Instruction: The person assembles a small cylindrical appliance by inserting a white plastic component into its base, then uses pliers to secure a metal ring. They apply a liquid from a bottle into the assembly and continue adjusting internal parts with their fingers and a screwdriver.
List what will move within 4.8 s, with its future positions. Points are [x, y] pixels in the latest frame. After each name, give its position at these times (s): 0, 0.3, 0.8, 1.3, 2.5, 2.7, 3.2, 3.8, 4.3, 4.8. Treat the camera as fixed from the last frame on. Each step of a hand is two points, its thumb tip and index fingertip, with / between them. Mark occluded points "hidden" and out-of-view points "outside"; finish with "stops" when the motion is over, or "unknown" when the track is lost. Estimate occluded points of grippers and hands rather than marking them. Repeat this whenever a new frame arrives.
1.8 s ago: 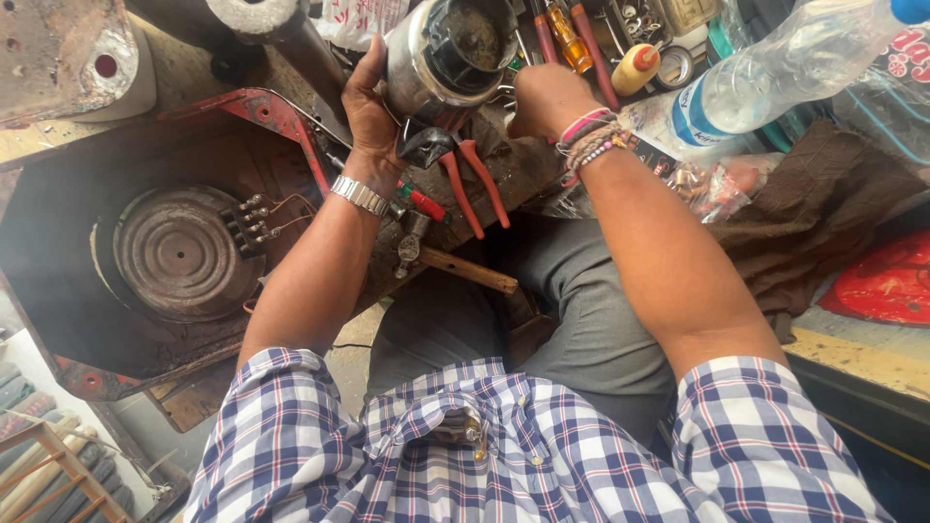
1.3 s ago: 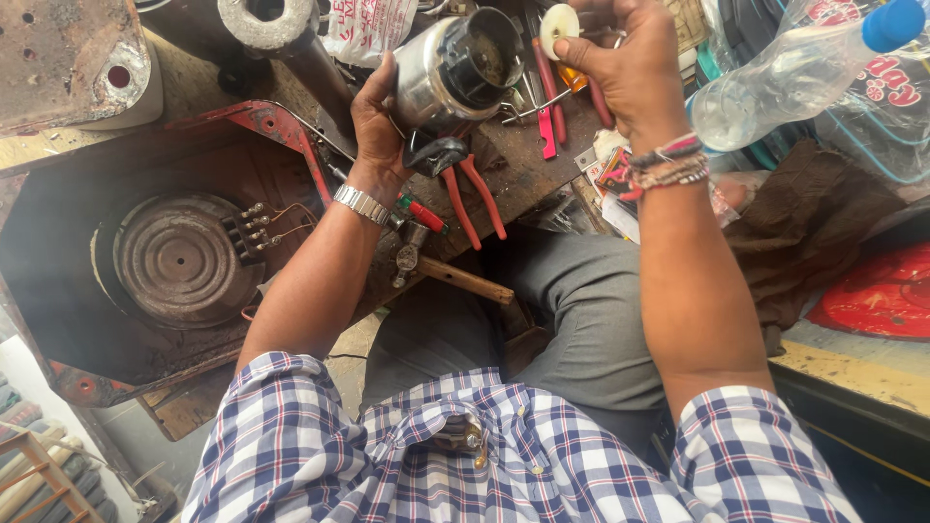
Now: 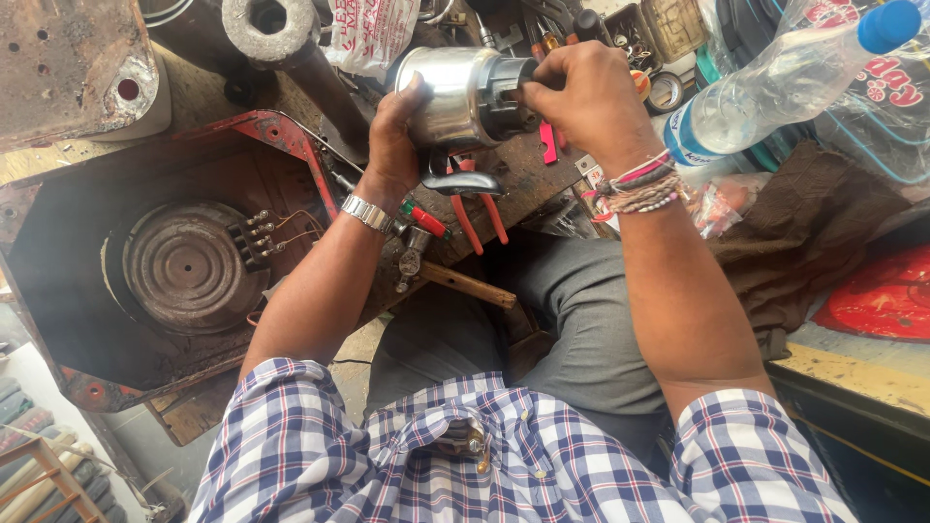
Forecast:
steel mixer jar with black base and handle: [459, 97] [462, 97] [461, 95] [460, 95] [463, 97] [460, 96] [461, 96] [451, 78] stops
white plastic coupler: hidden [509, 92] [505, 88] [516, 86] [521, 95] [515, 94] [516, 95] [486, 61] stops
left hand: [411, 78]/[447, 78] [404, 68]/[444, 65] [398, 69]/[440, 68] [400, 75]/[437, 66] [413, 76]/[448, 74] [406, 75]/[440, 73] [404, 73]/[435, 73] [382, 62]/[421, 54] stops
right hand: [525, 95]/[536, 80] [522, 95]/[506, 80] [527, 87]/[504, 86] [515, 86]/[528, 66] [574, 76]/[552, 44] [568, 89]/[548, 77] [551, 120]/[542, 103] [541, 81]/[539, 71] [552, 69]/[557, 59] [558, 102]/[549, 101]

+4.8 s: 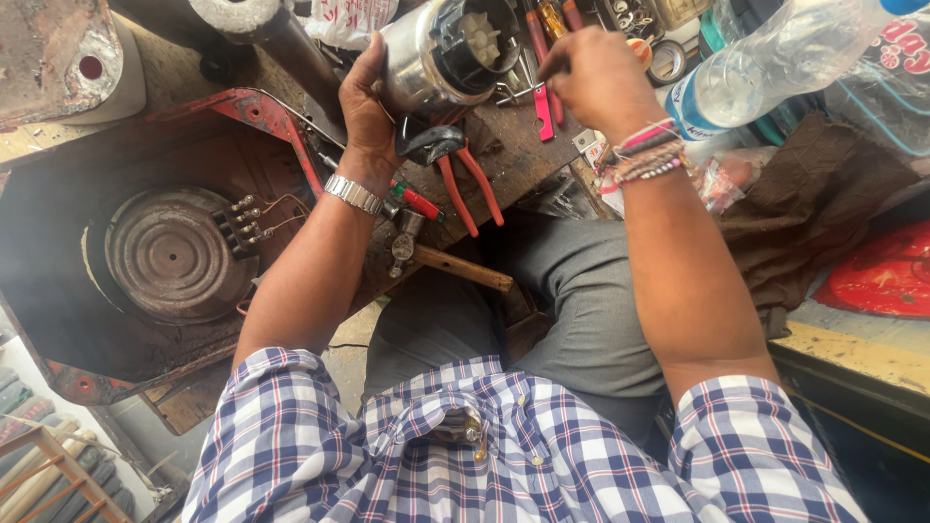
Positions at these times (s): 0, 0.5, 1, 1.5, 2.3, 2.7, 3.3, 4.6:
steel mixer jar with black base and handle: [443, 55] [448, 59] [448, 69] [449, 67] [447, 76] [443, 77] [429, 80] [422, 83]
white plastic coupler: [480, 38] [485, 47] [499, 55] hidden hidden hidden hidden [539, 4]
left hand: [369, 38]/[411, 30] [374, 43]/[419, 35] [384, 41]/[423, 38] [379, 41]/[418, 36] [437, 78]/[441, 53] [409, 59]/[444, 56] [433, 78]/[452, 58] [421, 84]/[439, 66]
right hand: [553, 75]/[543, 73] [524, 39]/[539, 31] [510, 53]/[524, 22] [500, 57]/[511, 15] [505, 34]/[522, 1] [497, 48]/[516, 1] [476, 103]/[488, 15] [553, 1]/[545, 10]

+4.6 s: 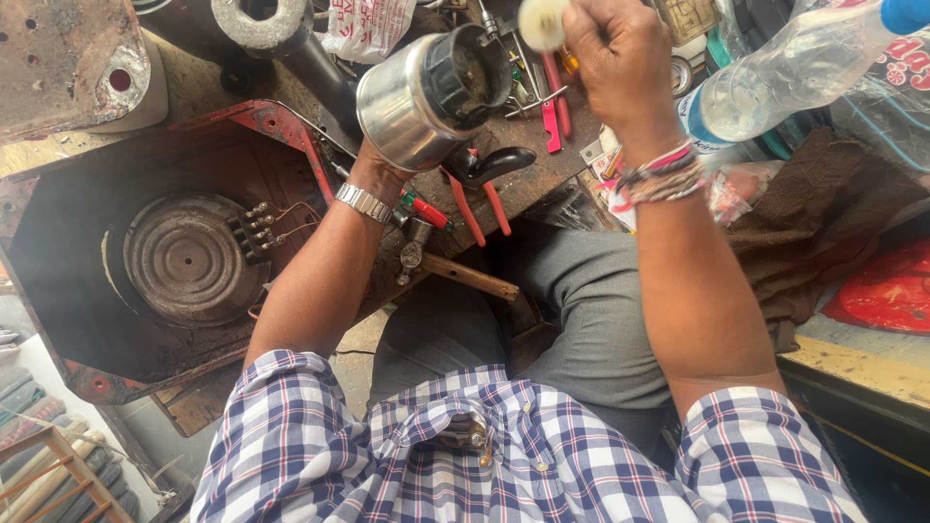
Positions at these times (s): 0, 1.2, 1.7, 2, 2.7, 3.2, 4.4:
white plastic coupler: [543, 22] [534, 141] [534, 141] [534, 141] hidden hidden [497, 90]
left hand: [430, 97]/[447, 80] [436, 114]/[446, 91] [438, 125]/[450, 91] [437, 106]/[451, 66] [439, 94]/[455, 68] [413, 85]/[432, 84] [430, 84]/[461, 64]
right hand: [557, 19]/[550, 27] [541, 98]/[549, 79] [532, 17]/[537, 9] [480, 87]/[478, 66] [475, 101]/[467, 77] [526, 141]/[544, 117] [485, 111]/[483, 70]

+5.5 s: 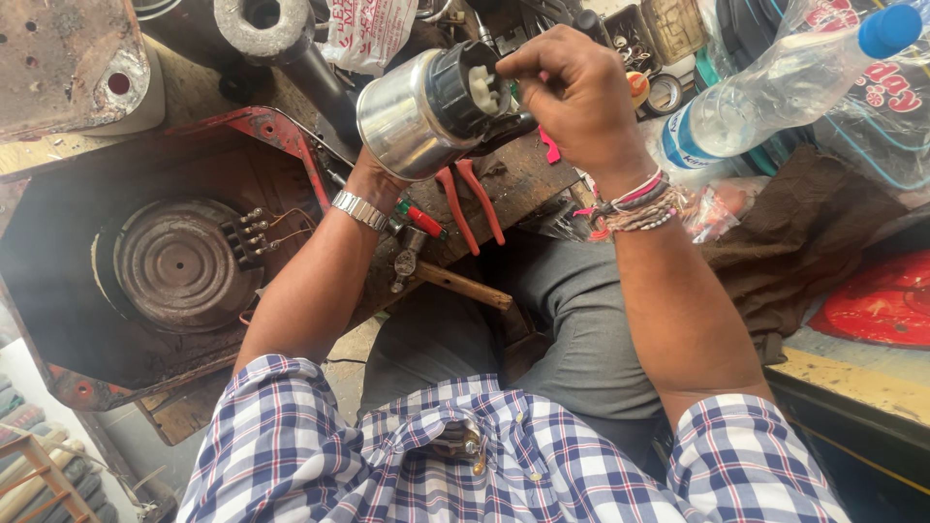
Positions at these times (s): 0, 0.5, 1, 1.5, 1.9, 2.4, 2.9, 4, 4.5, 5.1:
left hand: [423, 82]/[454, 66] [429, 86]/[459, 66] [446, 115]/[462, 74] [437, 98]/[461, 74] [433, 98]/[462, 69] [444, 117]/[465, 82] [433, 87]/[459, 77] [446, 101]/[463, 76] [428, 85]/[457, 74] [425, 80]/[452, 62]
right hand: [524, 78]/[508, 68] [492, 109]/[493, 72] [491, 103]/[493, 90] [483, 103]/[482, 85] [503, 102]/[487, 71] [496, 106]/[494, 80] [501, 114]/[473, 92] [559, 63]/[546, 12] [485, 108]/[507, 76] [491, 89]/[492, 50]

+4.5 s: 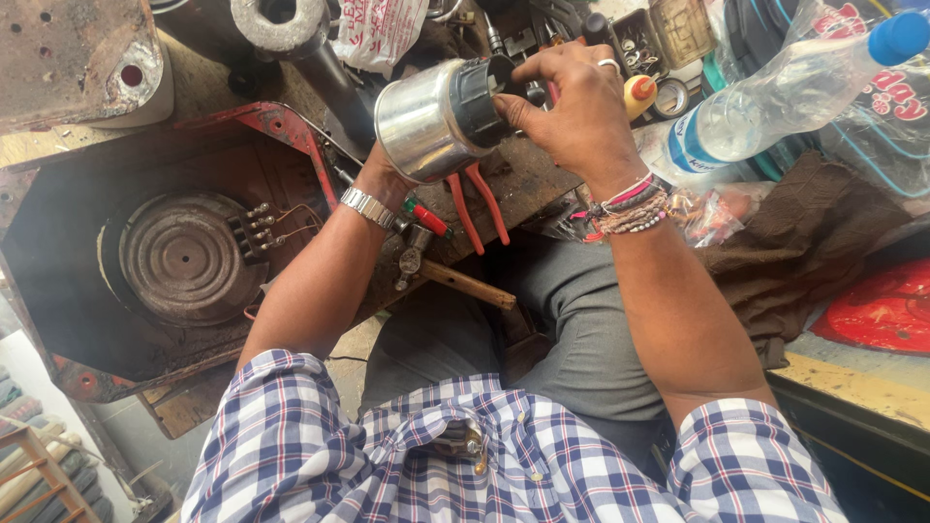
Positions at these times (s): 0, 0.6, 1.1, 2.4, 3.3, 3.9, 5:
steel mixer jar with black base and handle: [443, 118] [444, 112] [450, 113] [436, 121] [441, 110] [493, 57] [588, 45]
white plastic coupler: [498, 96] [497, 86] [496, 77] hidden [485, 73] hidden hidden
dark dirty rag: [442, 44] [442, 44] [442, 44] [442, 44] hidden hidden [448, 69]
left hand: [443, 86]/[472, 77] [440, 82]/[467, 65] [454, 98]/[472, 67] [437, 90]/[462, 79] [406, 79]/[461, 71] [422, 76]/[419, 59] [460, 113]/[446, 55]
right hand: [499, 111]/[522, 80] [507, 93]/[508, 54] [491, 111]/[522, 28] [499, 104]/[494, 85] [472, 104]/[516, 14] [564, 18]/[573, 10] [639, 18]/[587, 16]

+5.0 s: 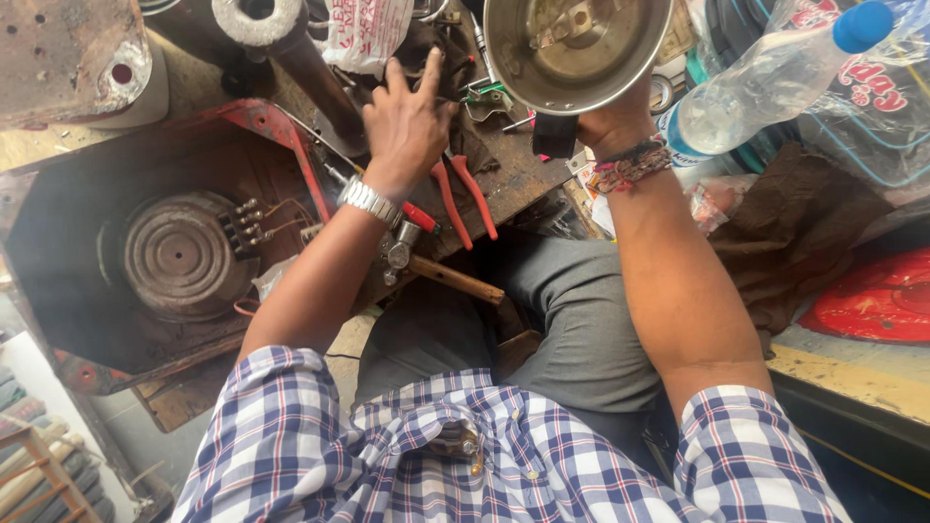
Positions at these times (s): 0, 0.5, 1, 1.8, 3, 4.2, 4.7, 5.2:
steel mixer jar with black base and handle: [575, 38] [584, 37] [579, 45] [435, 96] [423, 102] [442, 119] [436, 123] [434, 121]
white plastic coupler: hidden hidden hidden [478, 85] [465, 98] [506, 121] [499, 122] hidden
red-handled pliers: [456, 189] [456, 189] [456, 189] [471, 191] [581, 85] [556, 113] [555, 115] [549, 100]
dark dirty rag: [433, 65] [440, 36] [540, 37] hidden hidden hidden hidden hidden
left hand: [449, 110]/[433, 51] [422, 51]/[431, 37] [504, 19]/[497, 3] [446, 110]/[462, 87] [430, 116]/[446, 65] [454, 113]/[484, 91] [458, 110]/[493, 92] [437, 87]/[483, 90]
right hand: [626, 10]/[574, 9] [650, 8]/[585, 5] [652, 7]/outside [473, 211]/[507, 192] [617, 132]/[623, 108] [576, 140]/[583, 109] [573, 150]/[586, 123] [572, 117]/[584, 102]

